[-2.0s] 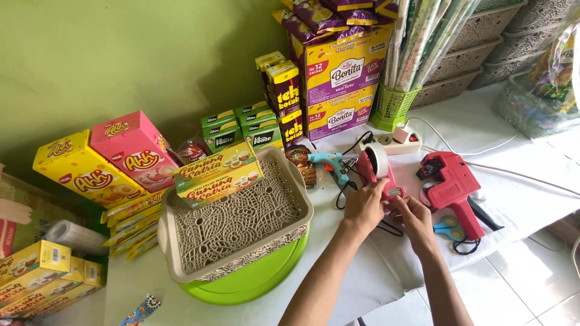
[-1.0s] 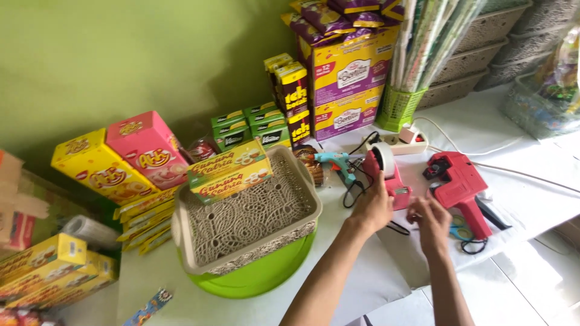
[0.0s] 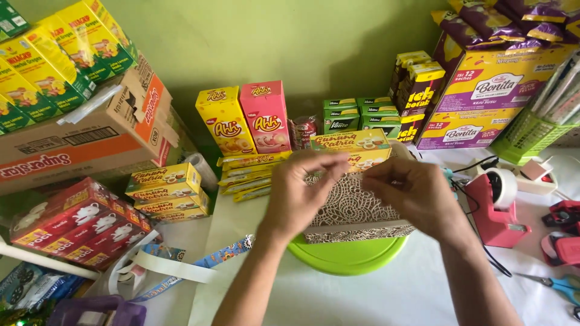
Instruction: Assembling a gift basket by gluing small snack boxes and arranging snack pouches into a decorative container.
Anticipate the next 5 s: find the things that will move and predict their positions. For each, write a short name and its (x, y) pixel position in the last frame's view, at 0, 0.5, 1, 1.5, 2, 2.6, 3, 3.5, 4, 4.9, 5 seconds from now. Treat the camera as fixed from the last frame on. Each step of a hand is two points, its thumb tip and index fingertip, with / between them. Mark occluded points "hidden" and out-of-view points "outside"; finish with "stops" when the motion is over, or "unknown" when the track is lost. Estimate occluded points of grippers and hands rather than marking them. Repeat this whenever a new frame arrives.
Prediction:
left hand: (347, 170)/(350, 158) (356, 182)/(356, 126) (353, 181)/(355, 122) (355, 156)/(361, 137) (349, 172)/(352, 172) (342, 178)/(348, 175) (330, 180)/(342, 176) (343, 159)/(353, 122) (335, 165)/(349, 136) (339, 170)/(333, 129) (341, 172)/(333, 130)
right hand: (364, 186)/(364, 179) (410, 178)/(408, 173) (410, 180)/(408, 178) (367, 175)/(366, 178) (357, 180)/(359, 184) (358, 184)/(363, 169) (361, 175)/(362, 174) (361, 170)/(359, 167) (366, 174)/(363, 172) (362, 168)/(364, 167) (362, 167)/(364, 165)

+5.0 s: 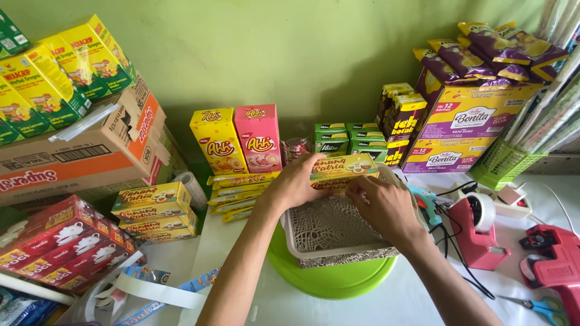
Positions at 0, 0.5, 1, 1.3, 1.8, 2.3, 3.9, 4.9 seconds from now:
yellow Gunung Satria tea box: (339, 172) (340, 174) (339, 171) (340, 170) (340, 171) (339, 171) (350, 180) (350, 180)
left hand: (332, 196)/(325, 156) (333, 194)/(325, 157) (325, 195)/(324, 155) (328, 195)/(326, 156) (329, 195)/(326, 155) (333, 197)/(324, 157) (511, 285)/(513, 260) (484, 260)/(467, 225)
right hand: (353, 192)/(354, 190) (359, 223)/(358, 223) (345, 196)/(346, 195) (347, 194)/(353, 194) (343, 189)/(361, 202) (347, 206)/(346, 197) (531, 221)/(535, 219) (483, 234)/(488, 250)

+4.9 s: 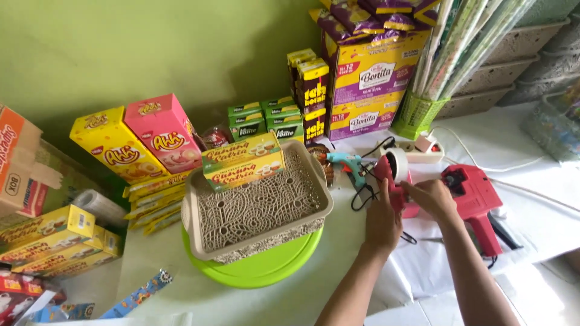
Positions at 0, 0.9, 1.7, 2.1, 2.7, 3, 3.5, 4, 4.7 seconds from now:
beige lace-pattern plastic basket: (257, 204) (257, 204) (257, 204) (257, 204) (246, 211) (220, 219) stops
round green turntable: (254, 243) (254, 243) (254, 243) (254, 243) (249, 243) (229, 248) stops
left hand: (404, 209)/(385, 180) (403, 206)/(395, 182) (402, 218)/(398, 186) (296, 252)/(297, 246) (157, 236)/(149, 221) (173, 250)/(171, 238) (268, 267)/(272, 259) (246, 255)/(252, 251) (275, 234)/(277, 221)
right hand: (401, 185)/(409, 198) (414, 204)/(412, 220) (438, 206)/(429, 216) (366, 193)/(375, 176) (318, 229)/(312, 221) (318, 234)/(311, 225) (283, 272)/(281, 268) (273, 265)/(270, 261) (290, 236)/(283, 211)

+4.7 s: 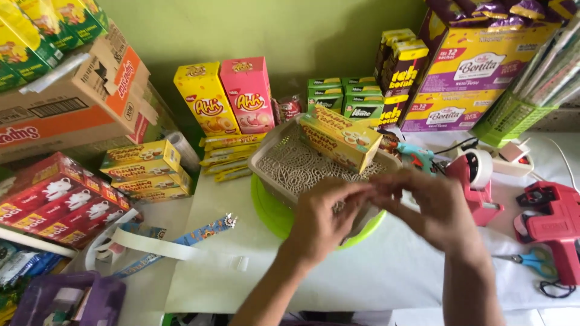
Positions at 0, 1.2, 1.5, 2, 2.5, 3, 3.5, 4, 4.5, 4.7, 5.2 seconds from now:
beige lace-pattern plastic basket: (317, 174) (317, 174) (317, 174) (328, 174) (330, 180) (322, 177) (329, 173) stops
yellow Gunung Satria tea box: (339, 139) (341, 133) (339, 132) (343, 132) (330, 130) (330, 130) (330, 130) (330, 130) (330, 130) (322, 130) (322, 132)
left hand: (367, 199)/(373, 187) (366, 164)/(364, 146) (365, 164)/(363, 146) (365, 164)/(364, 146) (323, 145)/(306, 116) (224, 178)/(241, 163) (232, 205)/(247, 192) (238, 202)/(250, 190) stops
right hand: (375, 206)/(372, 181) (374, 167)/(375, 135) (375, 166)/(381, 128) (369, 172)/(380, 134) (360, 168)/(373, 136) (421, 197)/(411, 184) (431, 180)/(417, 170) (421, 186)/(407, 176) (364, 139)/(374, 99) (316, 154)/(314, 103) (317, 153)/(312, 110)

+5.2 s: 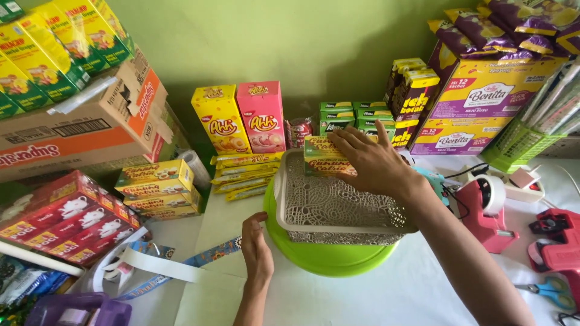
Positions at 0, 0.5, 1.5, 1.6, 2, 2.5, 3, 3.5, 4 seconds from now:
left hand: (253, 225)/(265, 215) (253, 229)/(260, 216) (256, 145)/(260, 154) (266, 133)/(251, 133) (223, 129)/(206, 116) (441, 270)/(446, 258) (498, 253)/(495, 212) (493, 240)/(482, 210) (492, 238)/(488, 213)
right hand: (333, 175)/(328, 134) (417, 145)/(446, 99) (502, 122)/(527, 114) (504, 118)/(547, 105) outside (520, 184)/(515, 197) (490, 214)/(496, 232) (496, 212)/(496, 229) (513, 235)/(502, 245)

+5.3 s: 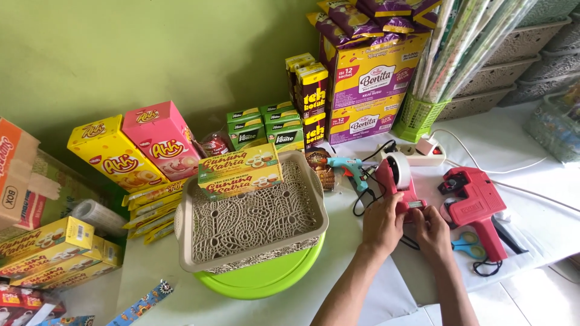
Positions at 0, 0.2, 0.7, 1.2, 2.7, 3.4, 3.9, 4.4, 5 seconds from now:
left hand: (404, 213)/(403, 193) (403, 213)/(403, 193) (403, 215)/(399, 191) (380, 288)/(385, 252) (186, 258)/(183, 224) (202, 273)/(201, 267) (218, 260)/(205, 236) (178, 246)/(157, 223) (181, 219)/(190, 196)
right hand: (417, 210)/(416, 220) (416, 210)/(417, 219) (411, 215)/(417, 222) (397, 199)/(408, 182) (253, 225)/(242, 219) (222, 272)/(225, 271) (205, 255)/(204, 235) (229, 228)/(233, 221) (216, 230)/(220, 225)

